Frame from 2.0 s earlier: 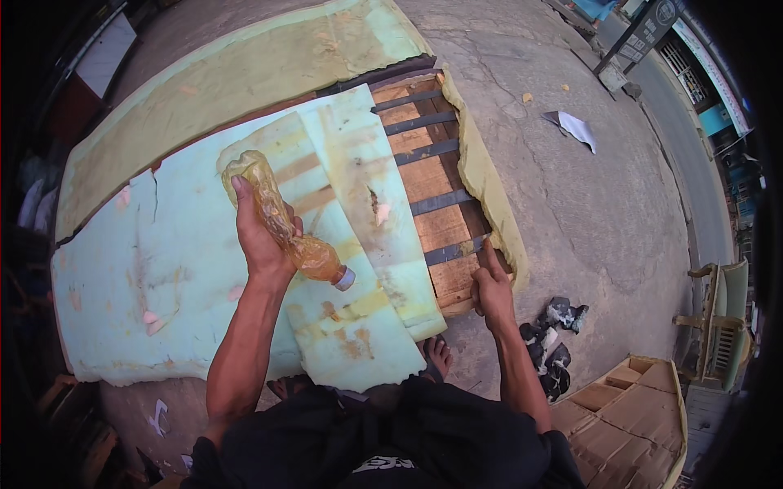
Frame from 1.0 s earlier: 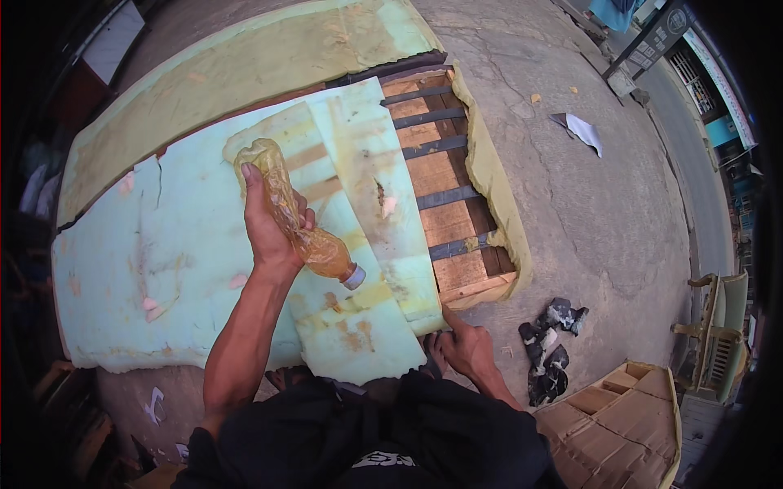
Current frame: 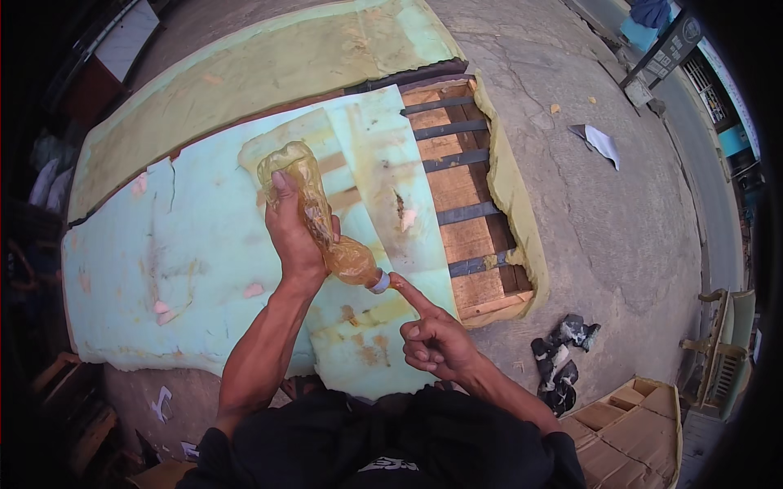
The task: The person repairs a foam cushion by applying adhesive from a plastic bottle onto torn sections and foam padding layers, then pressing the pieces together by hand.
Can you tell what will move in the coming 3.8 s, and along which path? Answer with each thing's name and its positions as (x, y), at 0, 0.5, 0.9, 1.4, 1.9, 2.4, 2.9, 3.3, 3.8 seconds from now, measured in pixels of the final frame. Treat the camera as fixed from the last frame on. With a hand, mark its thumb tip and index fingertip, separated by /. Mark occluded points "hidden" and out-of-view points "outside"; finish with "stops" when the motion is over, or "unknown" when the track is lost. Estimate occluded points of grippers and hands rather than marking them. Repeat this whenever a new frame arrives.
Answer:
plastic bottle of yellow adhesive: (318, 220) (323, 221) (316, 218) (478, 182) (489, 193) (492, 106) (452, 93) (475, 73) (327, 83)
left hand: (274, 172)/(308, 186) (280, 171)/(315, 183) (269, 169)/(308, 180) (467, 206)/(434, 142) (342, 207)/(325, 187) (343, 211)/(325, 190) (343, 215)/(326, 194) (344, 215)/(327, 193) (324, 211)/(309, 188)
right hand: (414, 336)/(394, 285) (464, 255)/(458, 220) (477, 312)/(469, 282) (451, 246)/(463, 214) (463, 200)/(468, 188) (457, 132)/(461, 126) (446, 100)/(451, 95) (453, 86)/(456, 83) (314, 117)/(315, 109)

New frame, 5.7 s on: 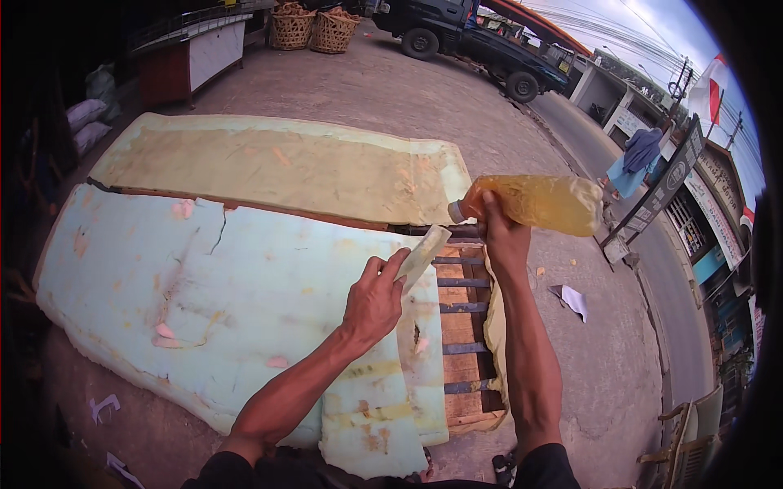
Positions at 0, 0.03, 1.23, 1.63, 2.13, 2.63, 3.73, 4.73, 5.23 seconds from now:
plastic bottle of yellow adhesive: (531, 202) (539, 208) (491, 286) (531, 257) (505, 260) (455, 275) (468, 349) (548, 346) (501, 356)
narrow pale green foam strip: (377, 355) (374, 355) (388, 349) (386, 348) (391, 353) (383, 342) (393, 357) (427, 349) (425, 355)
left hand: (401, 281)/(403, 251) (401, 280)/(403, 251) (415, 307)/(420, 284) (413, 313)/(413, 293) (418, 313)/(419, 294) (397, 337)/(397, 301) (410, 332)/(407, 318) (423, 358)/(424, 333) (405, 362)/(413, 340)
right hand: (485, 195)/(485, 197) (481, 200)/(482, 202) (459, 261)/(461, 243) (485, 244)/(487, 238) (469, 251)/(479, 236) (439, 268)/(453, 256) (459, 292)/(455, 276) (524, 327)/(519, 326) (481, 346)/(477, 347)

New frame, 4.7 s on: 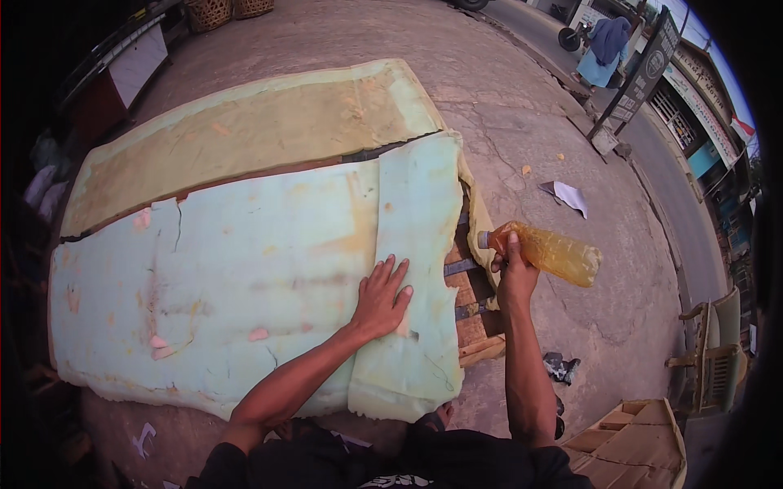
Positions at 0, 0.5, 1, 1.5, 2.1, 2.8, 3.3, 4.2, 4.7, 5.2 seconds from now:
plastic bottle of yellow adhesive: (544, 252) (504, 270) (492, 269) (538, 277) (520, 312) (537, 267) (526, 308) (526, 305) (557, 266) (552, 304)
narrow pale green foam strip: (410, 279) (409, 286) (409, 286) (423, 273) (415, 262) (417, 252) (426, 247) (438, 239) stops
left hand: (407, 290)/(402, 262) (392, 298)/(394, 272) (388, 299)/(389, 271) (397, 382)/(413, 341) (353, 344)/(366, 310) (366, 326)/(379, 290) (385, 313)/(388, 284) (427, 282)/(434, 238) (390, 317)/(433, 200) (464, 267)/(474, 239)
right hand: (512, 233)/(506, 234) (470, 263)/(468, 265) (461, 284)/(461, 283) (495, 268)/(491, 268) (474, 246)/(481, 242) (465, 246)/(477, 238) (469, 273)/(490, 256) (500, 243)/(502, 227) (519, 240)/(496, 227) (499, 241)/(516, 213)

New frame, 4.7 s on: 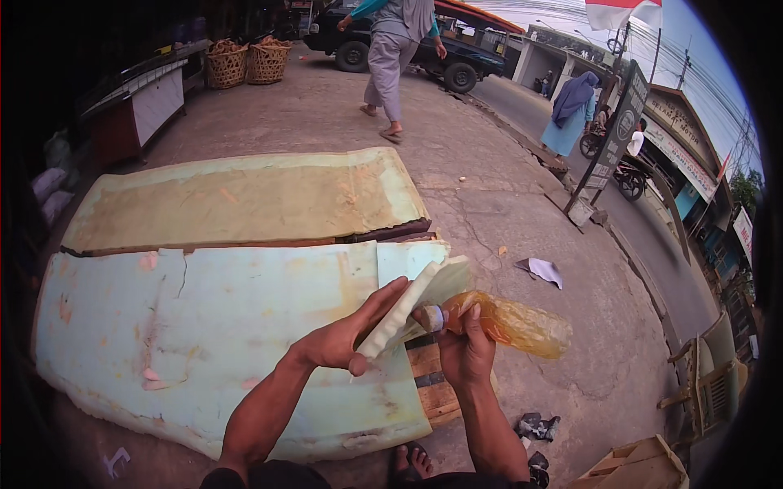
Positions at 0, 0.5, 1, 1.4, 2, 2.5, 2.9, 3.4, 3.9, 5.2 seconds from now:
plastic bottle of yellow adhesive: (502, 322) (487, 345) (509, 336) (536, 334) (494, 443) (499, 470) stops
narrow pale green foam strip: (410, 300) (415, 308) (420, 308) (420, 310) (416, 348) (408, 345) (407, 321) (411, 334) (417, 328) (417, 335)
left hand: (371, 357)/(407, 278) (433, 331)/(441, 309) (428, 351)/(441, 309) (441, 363)/(442, 319) (387, 431)/(416, 396) (378, 296)/(373, 295) (373, 284)/(368, 282) (383, 311)/(374, 298) (452, 408)/(472, 394) (407, 418)/(430, 394)
right hand: (477, 307)/(459, 298) (456, 307)/(467, 284) (479, 295)/(492, 283) (495, 298)/(506, 283) (487, 461)/(505, 453) (452, 440)/(449, 441) (464, 410)/(458, 415) (468, 411)/(462, 421) (493, 380)/(484, 377) (457, 429)/(474, 421)

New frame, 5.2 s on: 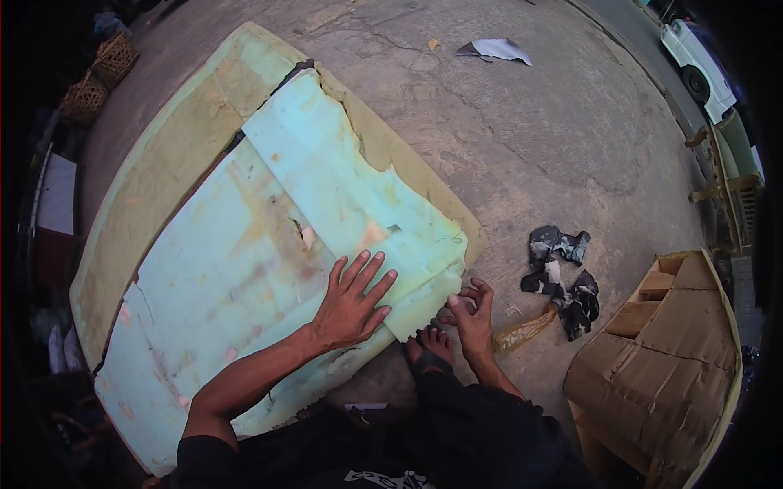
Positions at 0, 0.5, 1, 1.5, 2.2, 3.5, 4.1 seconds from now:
narrow pale green foam strip: (343, 205) (345, 197) (341, 194) (345, 194) (339, 184) (345, 187) (345, 187)
left hand: (384, 309)/(393, 272) (404, 297)/(388, 249) (386, 311)/(378, 266) (377, 298)/(368, 268) (330, 309)/(303, 306) unknown
right hand: (452, 297)/(474, 274) (441, 307)/(444, 303) (436, 314)/(437, 316) (410, 315)/(415, 292) (378, 306)/(377, 269) (394, 145)/(402, 131) (356, 104)/(374, 98)

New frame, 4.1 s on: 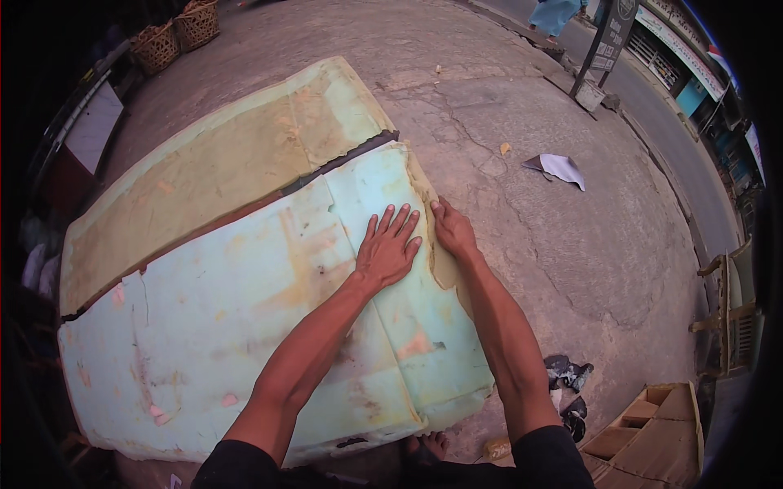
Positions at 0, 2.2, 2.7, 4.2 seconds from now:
left hand: (418, 238)/(415, 209) (445, 332)/(449, 298) (475, 397)/(492, 363) (389, 439)/(404, 420)
right hand: (432, 201)/(446, 195) (457, 276)/(471, 257) (509, 329)/(507, 315) (434, 424)/(439, 419)

